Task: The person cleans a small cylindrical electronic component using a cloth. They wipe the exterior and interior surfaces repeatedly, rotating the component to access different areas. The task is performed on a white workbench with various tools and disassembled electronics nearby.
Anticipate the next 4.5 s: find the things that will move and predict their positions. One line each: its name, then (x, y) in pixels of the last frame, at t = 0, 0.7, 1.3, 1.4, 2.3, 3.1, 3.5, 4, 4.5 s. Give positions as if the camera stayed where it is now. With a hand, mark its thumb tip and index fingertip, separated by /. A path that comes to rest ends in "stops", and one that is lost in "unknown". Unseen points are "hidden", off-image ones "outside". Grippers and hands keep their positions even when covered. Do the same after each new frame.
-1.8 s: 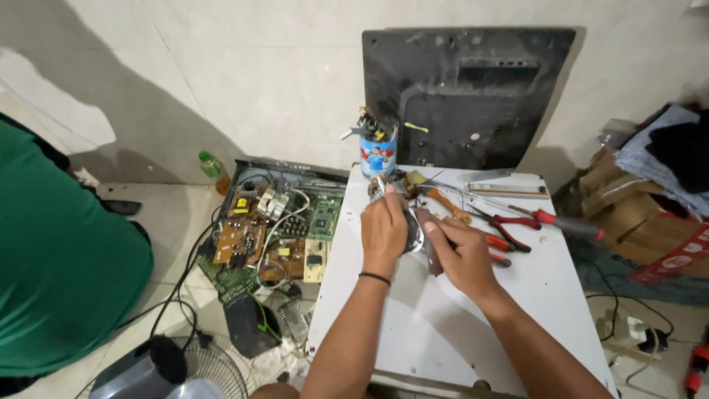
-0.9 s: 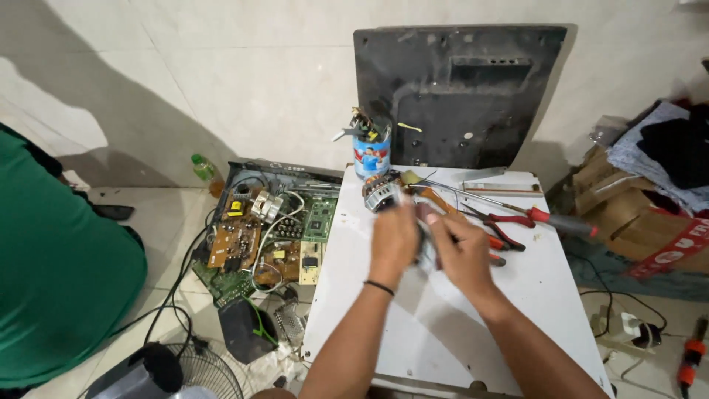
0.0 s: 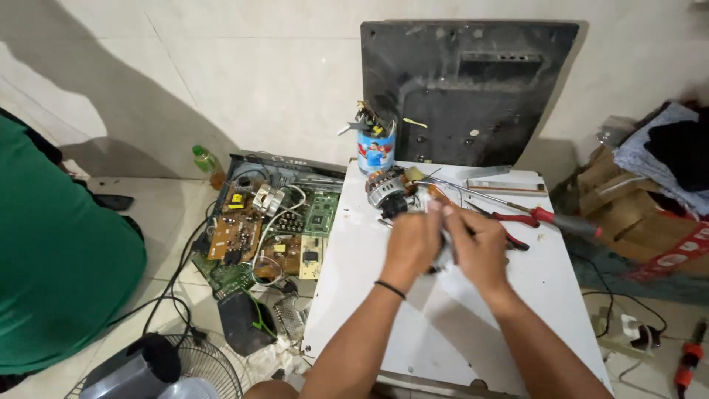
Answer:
round silver motor end cap with metal pin: (443, 245) (422, 234) (425, 215) (428, 212) (415, 220) (429, 229) (425, 229) (430, 231) (413, 227)
reddish-brown abrasive cloth: (454, 231) (457, 212) (451, 209) (460, 206) (456, 223) (450, 232) (452, 242) (450, 243) (451, 218)
left hand: (441, 210)/(436, 229) (401, 190)/(435, 222) (406, 179)/(403, 162) (400, 180)/(386, 159) (394, 182)/(406, 213) (418, 192)/(420, 218) (409, 189)/(413, 216) (413, 193)/(418, 222) (397, 189)/(420, 206)
right hand: (451, 215)/(442, 225) (467, 197)/(452, 203) (432, 217)/(441, 233) (442, 205)/(447, 218) (439, 217)/(441, 200) (444, 209)/(439, 205) (438, 218)/(433, 215) (439, 216)/(437, 216) (462, 204)/(448, 207)

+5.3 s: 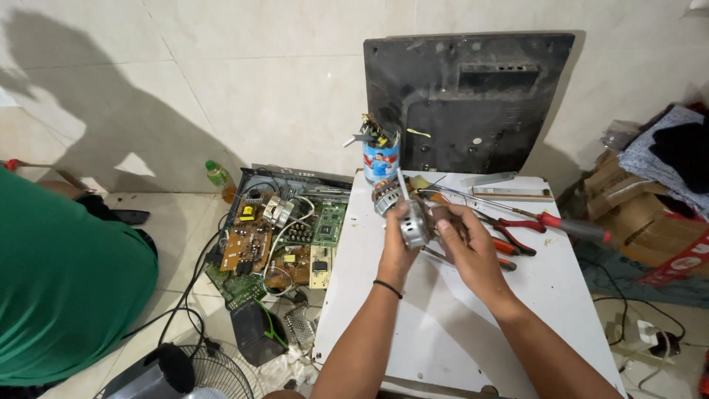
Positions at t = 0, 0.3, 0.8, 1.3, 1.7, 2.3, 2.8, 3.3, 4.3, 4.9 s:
round silver motor end cap with metal pin: (415, 225) (420, 225) (430, 229) (428, 227) (428, 230) (432, 232) (432, 230) (433, 230) (423, 224) (426, 224)
left hand: (404, 198)/(418, 196) (409, 200)/(426, 181) (424, 199)/(439, 187) (421, 200)/(439, 192) (422, 203)/(440, 189) (425, 205)/(444, 191) (423, 205)/(444, 190) (425, 204)/(444, 188) (408, 199)/(434, 189) (410, 200)/(435, 193)
right hand: (443, 222)/(440, 213) (436, 219)/(443, 209) (443, 217)/(452, 214) (434, 222)/(442, 223) (431, 222)/(440, 225) (438, 217)/(449, 218) (439, 217)/(448, 218) (443, 218)/(452, 222) (433, 227)/(437, 224) (433, 227)/(435, 222)

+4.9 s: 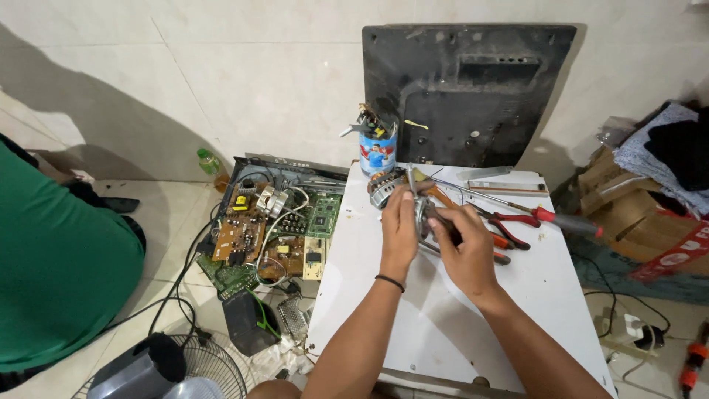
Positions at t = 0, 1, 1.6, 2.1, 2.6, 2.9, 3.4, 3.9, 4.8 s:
round silver motor end cap with metal pin: (423, 217) (436, 225) (447, 232) (441, 229) (442, 234) (436, 230) (431, 228) (430, 231) (432, 222)
reddish-brown abrasive cloth: (445, 227) (460, 223) (467, 223) (460, 227) (462, 220) (449, 219) (443, 224) (440, 220) (469, 207)
left hand: (408, 192)/(433, 185) (428, 194)/(443, 201) (434, 205)/(449, 219) (429, 200)/(443, 219) (432, 198)/(448, 215) (424, 203)/(440, 219) (429, 201)/(445, 210) (428, 199)/(447, 209) (435, 211)/(446, 204)
right hand: (431, 220)/(433, 215) (453, 209)/(458, 219) (463, 207)/(467, 218) (449, 218)/(452, 225) (456, 204)/(465, 209) (443, 212)/(452, 217) (431, 223)/(440, 228) (430, 226)/(440, 229) (471, 204)/(468, 196)

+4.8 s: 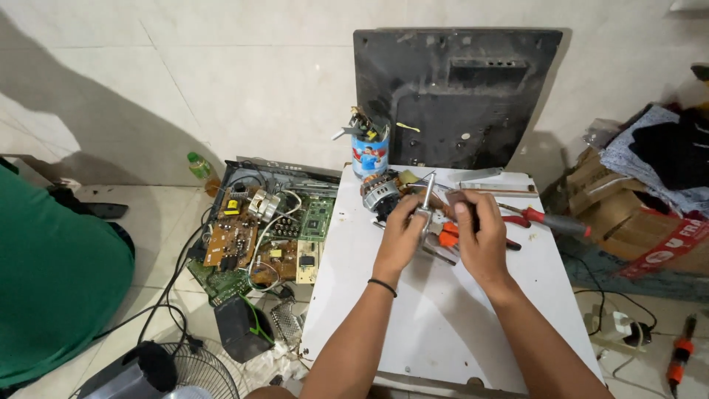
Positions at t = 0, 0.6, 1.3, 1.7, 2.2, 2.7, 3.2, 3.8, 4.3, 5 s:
round silver motor end cap with metal pin: (422, 222) (428, 227) (430, 226) (418, 217) (411, 211) (413, 210) (408, 209) (406, 210) (396, 205) (397, 204)
reddish-brown abrasive cloth: (459, 206) (465, 206) (462, 209) (447, 212) (436, 200) (440, 207) (444, 205) stops
left hand: (425, 211)/(436, 204) (443, 229)/(446, 215) (442, 226)/(445, 213) (440, 209)/(434, 203) (430, 200)/(425, 201) (431, 202)/(423, 201) (427, 202)/(420, 203) (423, 202)/(415, 198) (411, 193)/(402, 193) (410, 191)/(403, 190)
right hand: (460, 203)/(457, 195) (457, 201)/(457, 195) (450, 199)/(454, 193) (456, 202)/(445, 193) (434, 221)/(445, 196) (439, 216)/(441, 208) (450, 204)/(449, 194) (442, 211)/(455, 194) (457, 204)/(470, 192) (450, 208)/(460, 206)

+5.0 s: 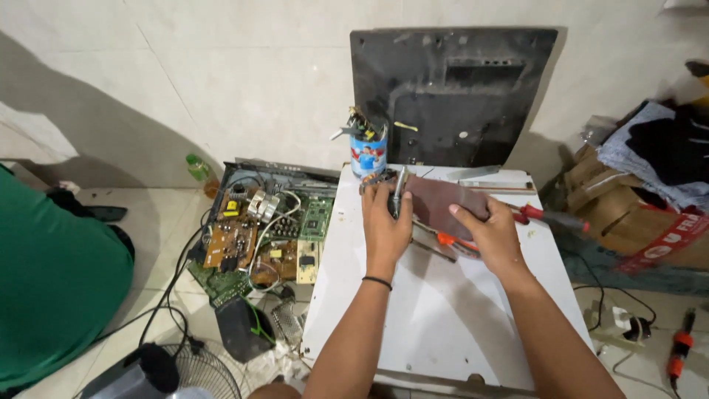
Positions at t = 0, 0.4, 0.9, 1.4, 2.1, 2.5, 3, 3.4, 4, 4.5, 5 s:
round silver motor end cap with metal pin: (394, 205) (395, 205) (409, 214) (418, 218) (432, 218) (431, 230) (435, 225) (424, 223) (438, 217) (431, 227) (436, 220)
reddish-brown abrasive cloth: (444, 205) (441, 212) (455, 198) (461, 198) (472, 189) (472, 190) (480, 191) (474, 189) (494, 188) (475, 198) (476, 192)
left hand: (408, 192)/(400, 191) (410, 193)/(401, 191) (425, 202)/(415, 195) (431, 211)/(426, 208) (452, 231)/(435, 197) (431, 207)/(434, 220) (455, 224)/(444, 217) (439, 216)/(437, 221) (460, 225)/(443, 219) (436, 220)/(433, 224) (462, 225)/(441, 215)
right hand: (448, 209)/(458, 206) (439, 220)/(442, 215) (459, 200)/(459, 197) (511, 180)/(466, 176) (459, 202)/(463, 209) (464, 206)/(467, 209) (470, 198)/(469, 201) (460, 204)/(459, 202) (482, 189)/(478, 192) (456, 200)/(459, 202) (459, 207)/(458, 203)

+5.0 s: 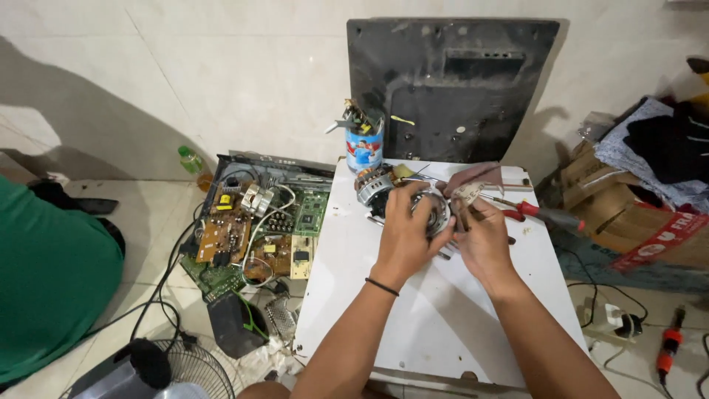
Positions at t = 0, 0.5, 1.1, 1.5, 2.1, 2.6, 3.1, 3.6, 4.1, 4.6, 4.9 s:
round silver motor end cap with metal pin: (431, 213) (434, 222) (444, 215) (441, 214) (444, 213) (443, 219) (443, 228) (438, 231) (446, 232) (436, 234) (445, 221)
reddish-brown abrasive cloth: (472, 185) (472, 187) (480, 187) (480, 183) (485, 185) (485, 185) (490, 182) (486, 180) (493, 179) (489, 181) (505, 181)
left hand: (457, 218)/(436, 208) (436, 205)/(435, 211) (457, 218)/(442, 217) (464, 224)/(443, 210) (461, 227)/(440, 220) (463, 231)/(441, 228) (440, 212)/(446, 226) (439, 205)/(445, 212) (442, 224)/(442, 229) (436, 231)/(431, 232) (455, 239)/(436, 230)
right hand: (455, 200)/(454, 196) (456, 205)/(457, 212) (466, 198)/(462, 205) (468, 193)/(466, 206) (470, 192)/(466, 204) (475, 193)/(476, 206) (476, 193)/(475, 209) (478, 192)/(474, 204) (486, 185)/(482, 202) (484, 192)/(475, 201) (496, 185)/(484, 187)

